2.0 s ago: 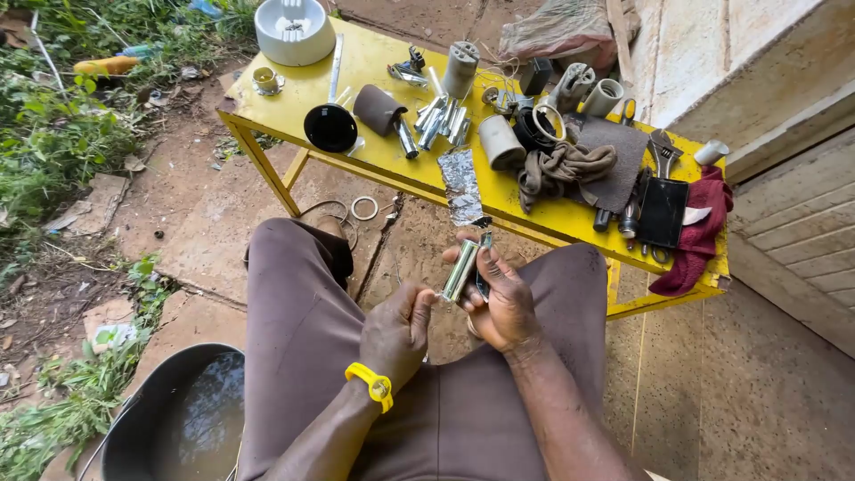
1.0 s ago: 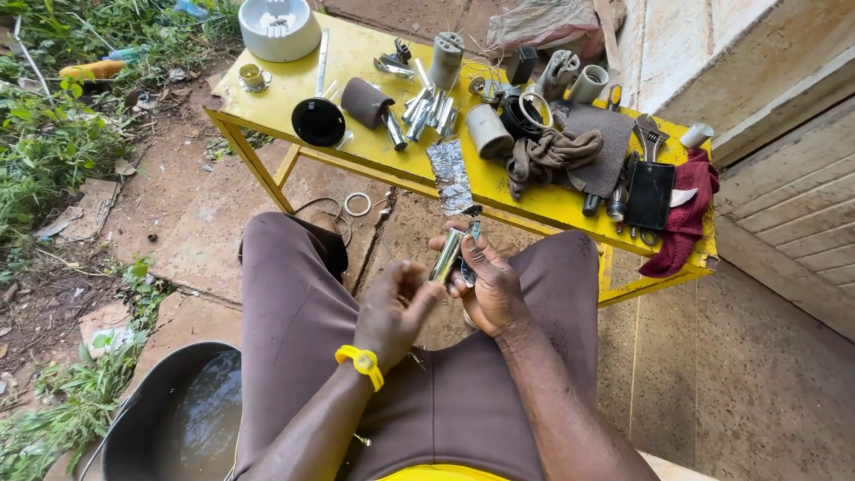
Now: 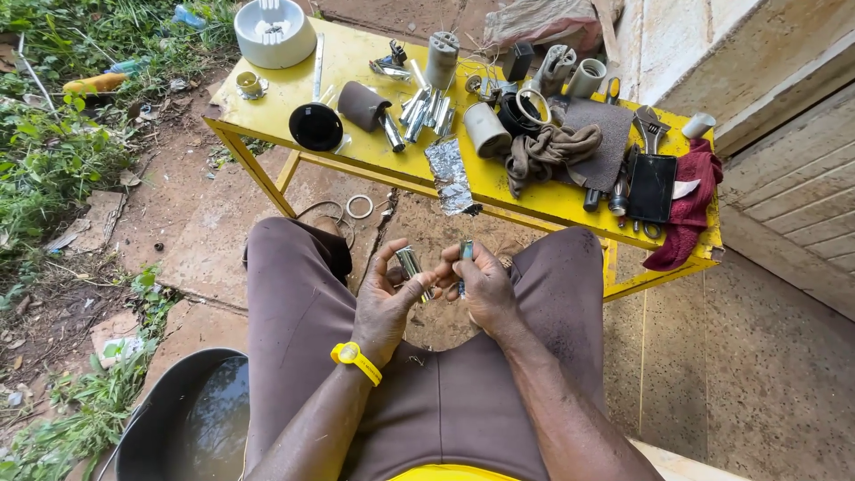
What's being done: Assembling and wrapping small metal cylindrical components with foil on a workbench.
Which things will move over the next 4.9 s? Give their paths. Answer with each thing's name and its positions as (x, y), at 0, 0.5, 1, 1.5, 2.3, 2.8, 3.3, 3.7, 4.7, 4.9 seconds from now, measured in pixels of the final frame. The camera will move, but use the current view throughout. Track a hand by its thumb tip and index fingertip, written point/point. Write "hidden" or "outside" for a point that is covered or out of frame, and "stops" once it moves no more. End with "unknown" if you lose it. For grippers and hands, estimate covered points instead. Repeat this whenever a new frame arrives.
shiny metallic foil roll: (414, 274) (414, 279) (422, 279) (425, 297) (443, 269) (445, 269) (450, 256) (436, 258) (401, 289) (406, 292)
small blue metal blade: (465, 265) (439, 282) (448, 275) (449, 281) (472, 259) (472, 258) (482, 250) (462, 273) (431, 268) (426, 272)
left hand: (425, 276)/(402, 241) (392, 258)/(398, 255) (412, 264)/(409, 243) (357, 248)/(395, 249) (384, 250)/(406, 245) (417, 276)/(421, 256) (420, 272)/(421, 272) (418, 264)/(425, 240) (386, 258)/(421, 260) (390, 259)/(421, 262)
right hand: (454, 263)/(443, 255) (407, 294)/(417, 272) (422, 274)/(415, 269) (427, 301)/(422, 289) (442, 275)/(440, 257) (444, 273)/(444, 255) (451, 257)/(448, 247) (450, 250)/(442, 259) (424, 274)/(420, 264) (428, 273)/(423, 264)

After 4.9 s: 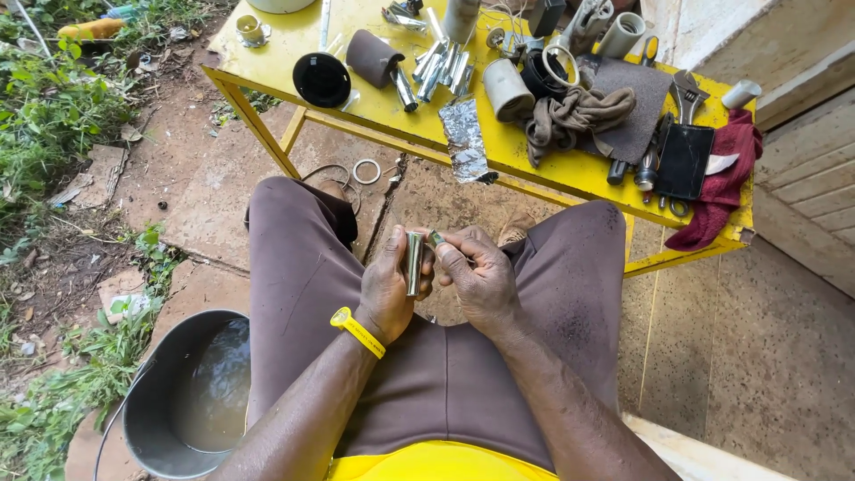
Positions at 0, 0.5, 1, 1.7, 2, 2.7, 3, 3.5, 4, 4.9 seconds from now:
shiny metallic foil roll: (414, 263) (420, 268) (422, 268) (420, 269) (418, 270) (415, 269) (414, 269) (417, 261) (426, 251) (427, 247)
small blue metal blade: (437, 243) (444, 272) (443, 271) (442, 273) (438, 274) (435, 275) (435, 278) (451, 270) (454, 253) (456, 254)
right hand: (439, 244)/(434, 235) (437, 247)/(438, 244) (434, 246)/(436, 247) (433, 248)/(430, 251) (434, 247)/(433, 249) (425, 249)/(425, 245) (426, 252)/(430, 248) (448, 250)/(448, 246) (420, 259)/(425, 254) (424, 258)/(426, 248)

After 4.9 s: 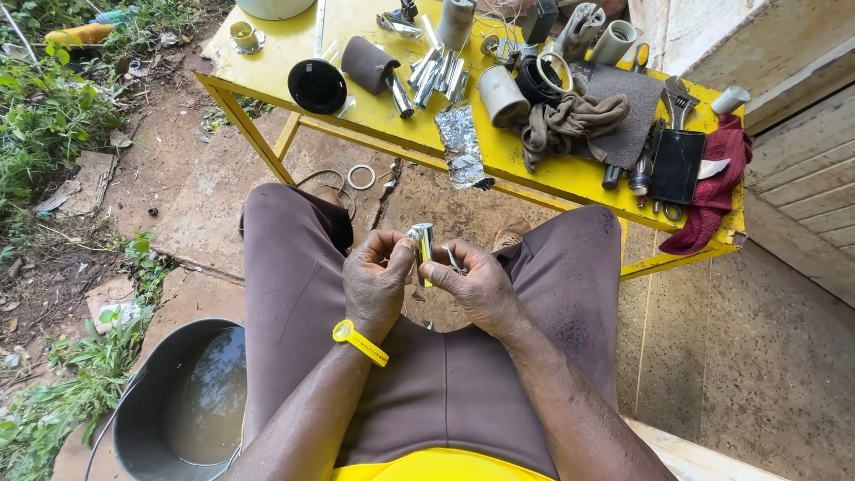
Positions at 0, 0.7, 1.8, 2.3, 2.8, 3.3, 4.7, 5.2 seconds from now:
shiny metallic foil roll: (423, 254) (410, 255) (418, 269) (414, 273) (410, 274) (404, 274) (390, 270) (395, 267)
small blue metal blade: (453, 261) (463, 254) (443, 263) (438, 274) (434, 280) (427, 292) (420, 315) (424, 319)
left hand: (411, 241)/(412, 240) (404, 242)/(429, 233) (408, 242)/(436, 255) (405, 246)/(428, 256) (399, 253)/(428, 256) (390, 254)/(415, 258) (370, 246)/(401, 252) (380, 246)/(411, 253)
right hand: (421, 265)/(423, 255) (468, 233)/(446, 234) (439, 246)/(440, 237) (427, 254)/(426, 245) (425, 259)/(423, 251) (423, 270)/(420, 261) (405, 292)/(401, 280) (405, 295)/(408, 284)

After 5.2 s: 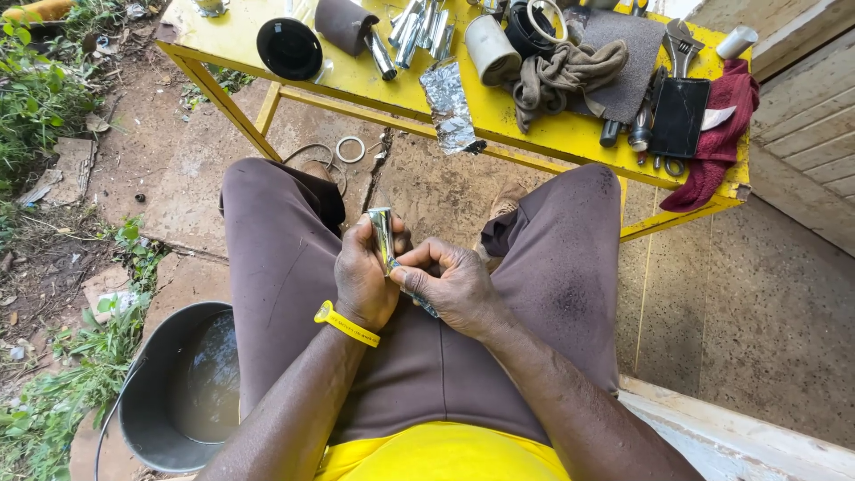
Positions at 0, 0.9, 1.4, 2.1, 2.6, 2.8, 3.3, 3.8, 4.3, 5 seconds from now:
shiny metallic foil roll: (383, 240) (389, 242) (391, 243) (413, 245) (443, 224) (445, 223) (437, 228) (440, 225) stops
small blue metal blade: (417, 293) (419, 279) (418, 280) (440, 232) (471, 216) (474, 221) (466, 217) (468, 215) (473, 219) (475, 218)
left hand: (366, 219)/(400, 225) (368, 217)/(400, 219) (372, 219)/(405, 225) (402, 222)/(411, 210) (435, 243)/(432, 230) (430, 244)/(433, 236) (416, 247)/(419, 252) (422, 239)/(429, 242) (435, 247)/(434, 240) (443, 253)/(441, 247)
right hand: (395, 269)/(399, 257) (406, 264)/(405, 259) (399, 265)/(399, 257) (414, 236)/(412, 219) (447, 208)/(443, 207) (446, 205)/(446, 204) (442, 207)/(434, 210) (441, 204)/(435, 203) (444, 208)/(444, 207) (450, 208)/(450, 206)

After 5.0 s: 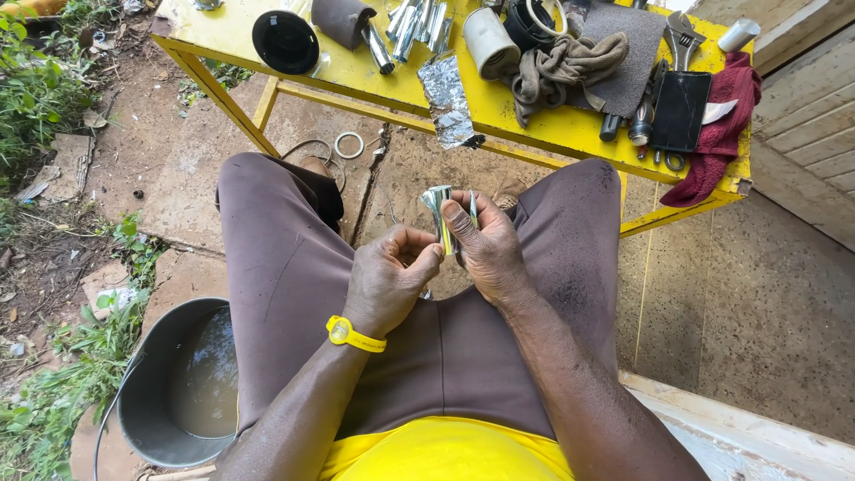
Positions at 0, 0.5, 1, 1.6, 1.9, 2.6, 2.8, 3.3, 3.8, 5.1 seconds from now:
shiny metallic foil roll: (441, 220) (437, 224) (429, 229) (431, 229) (435, 222) (428, 226) (426, 229) (426, 231) (423, 234) (422, 241)
small blue metal blade: (473, 214) (467, 216) (457, 216) (449, 221) (456, 217) (457, 224) (452, 225) (458, 227) (454, 231) (447, 233)
left hand: (440, 249)/(438, 243) (427, 249)/(428, 253) (413, 252)/(414, 255) (410, 247)/(413, 251) (424, 238)/(427, 234) (410, 235)/(412, 240) (406, 238)/(407, 245) (412, 236)/(419, 230) (408, 224)/(411, 230) (411, 225)/(408, 232)
right hand: (448, 204)/(448, 202) (441, 208)/(437, 205) (438, 210)/(426, 207) (432, 233)/(421, 205) (436, 230)/(428, 203) (429, 241)/(427, 216) (429, 240)/(425, 215) (421, 242)/(418, 212) (416, 245)/(415, 220) (434, 244)/(409, 220)

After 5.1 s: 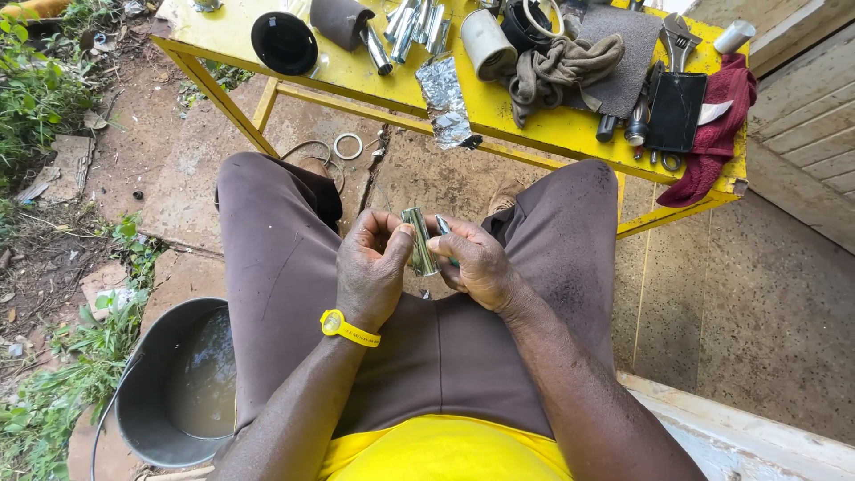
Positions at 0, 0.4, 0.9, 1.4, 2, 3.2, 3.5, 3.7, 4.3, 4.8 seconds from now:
shiny metallic foil roll: (419, 240) (415, 236) (414, 235) (413, 237) (412, 236) (419, 228) (409, 231) (413, 234) (423, 228) (435, 227)
small blue metal blade: (445, 232) (445, 227) (446, 229) (446, 227) (446, 228) (460, 234) (456, 225) (458, 225) (456, 223) (478, 218)
left hand: (409, 225)/(406, 232) (401, 222)/(403, 227) (402, 228)/(408, 239) (398, 229)/(402, 238) (398, 226)/(404, 237) (396, 212)/(409, 223) (403, 220)/(404, 235) (400, 225)/(396, 244) (402, 229)/(388, 245) (381, 223)/(367, 232)
right hand: (432, 244)/(407, 221) (420, 233)/(403, 214) (421, 237)/(415, 212) (428, 234)/(408, 217) (422, 231)/(405, 203) (441, 220)/(429, 217) (426, 226)/(421, 223) (412, 231)/(424, 216) (417, 225)/(426, 218) (465, 203)/(433, 199)

